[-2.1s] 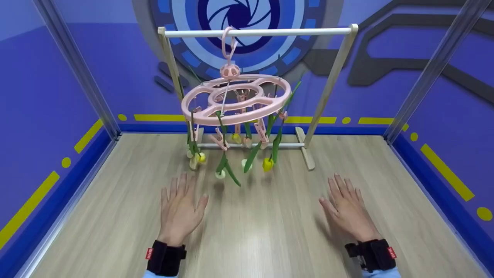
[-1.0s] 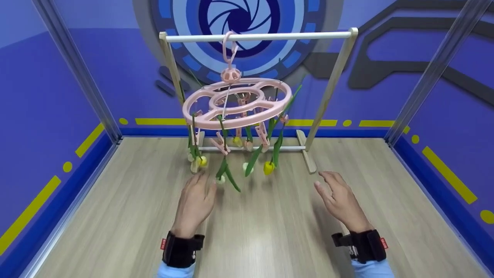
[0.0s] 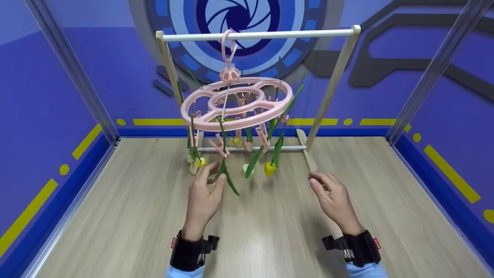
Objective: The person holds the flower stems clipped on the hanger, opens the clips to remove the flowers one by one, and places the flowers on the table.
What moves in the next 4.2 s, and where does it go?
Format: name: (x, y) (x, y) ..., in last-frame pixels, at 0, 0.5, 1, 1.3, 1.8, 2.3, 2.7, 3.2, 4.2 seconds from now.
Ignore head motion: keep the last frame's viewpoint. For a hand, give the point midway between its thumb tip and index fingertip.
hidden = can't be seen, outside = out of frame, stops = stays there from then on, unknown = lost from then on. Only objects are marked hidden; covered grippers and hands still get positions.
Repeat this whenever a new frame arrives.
right hand: (313, 180) (293, 178) (270, 168) (251, 155) (236, 144) (228, 138) (226, 142) (230, 142) (231, 140)

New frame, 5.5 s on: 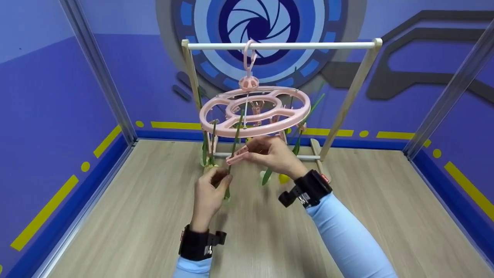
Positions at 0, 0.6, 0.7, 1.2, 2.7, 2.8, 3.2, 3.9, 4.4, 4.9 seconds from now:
white tulip with green stem: (230, 168) (228, 169) (228, 169) (228, 168) (226, 167) (226, 167) (227, 167) (225, 171) (219, 171) (204, 171)
left hand: (234, 177) (230, 177) (230, 177) (229, 178) (227, 179) (227, 179) (228, 179) (227, 183) (221, 185) (209, 181)
right hand: (246, 156) (246, 156) (247, 157) (249, 157) (255, 155) (257, 155) (261, 162) (276, 177) (279, 188) (278, 189)

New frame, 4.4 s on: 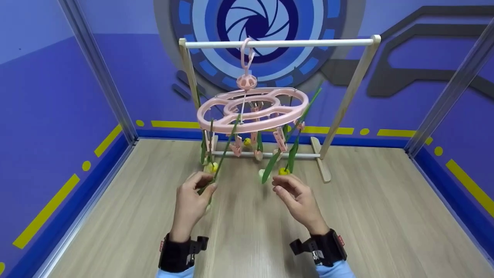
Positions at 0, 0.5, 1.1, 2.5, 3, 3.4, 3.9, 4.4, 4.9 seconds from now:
white tulip with green stem: (218, 170) (205, 164) (192, 168) (183, 180) (184, 192) (185, 198) (185, 204) (184, 207) (171, 209)
left hand: (220, 184) (207, 180) (190, 177) (186, 184) (182, 196) (183, 200) (184, 205) (184, 201) (185, 184)
right hand: (277, 186) (277, 187) (272, 188) (249, 203) stops

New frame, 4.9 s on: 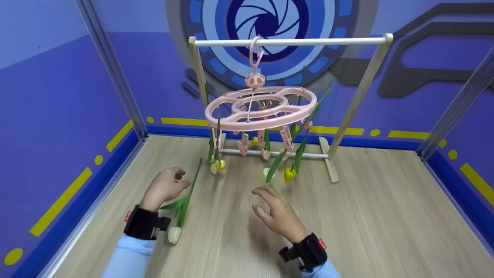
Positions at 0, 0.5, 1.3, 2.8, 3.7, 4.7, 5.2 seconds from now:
white tulip with green stem: (279, 160) (279, 160) (279, 160) (272, 165) (269, 167) (267, 168) (264, 169)
left hand: (192, 181) (215, 177) (268, 175) (275, 171) (272, 176) (272, 179) (268, 178)
right hand: (255, 201) (258, 197) (287, 179) (287, 155) (283, 143) (277, 143) (274, 148)

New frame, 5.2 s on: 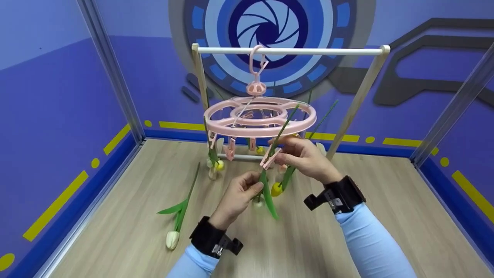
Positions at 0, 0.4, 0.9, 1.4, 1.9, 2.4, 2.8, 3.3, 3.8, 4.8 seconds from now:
white tulip with green stem: (264, 175) (262, 172) (258, 171) (256, 171) (255, 172) (254, 172) (254, 172) (254, 171) (251, 172) (245, 173)
left hand: (267, 183) (267, 181) (263, 178) (261, 179) (258, 178) (257, 178) (258, 177) (257, 178) (254, 179) (247, 180)

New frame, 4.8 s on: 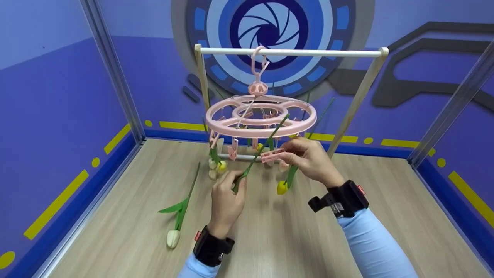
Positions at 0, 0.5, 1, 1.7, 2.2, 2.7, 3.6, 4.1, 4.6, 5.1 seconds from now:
white tulip with green stem: (246, 172) (241, 174) (236, 177) (233, 182) (228, 186) (223, 193) (220, 198) (219, 199) (215, 201) (214, 203)
left hand: (248, 179) (242, 182) (239, 183) (235, 190) (230, 194) (225, 200) (223, 205) (223, 206) (219, 207) (218, 209)
right hand: (282, 158) (282, 158) (283, 157) (289, 151) (292, 158) (293, 173) (288, 193) (284, 198) stops

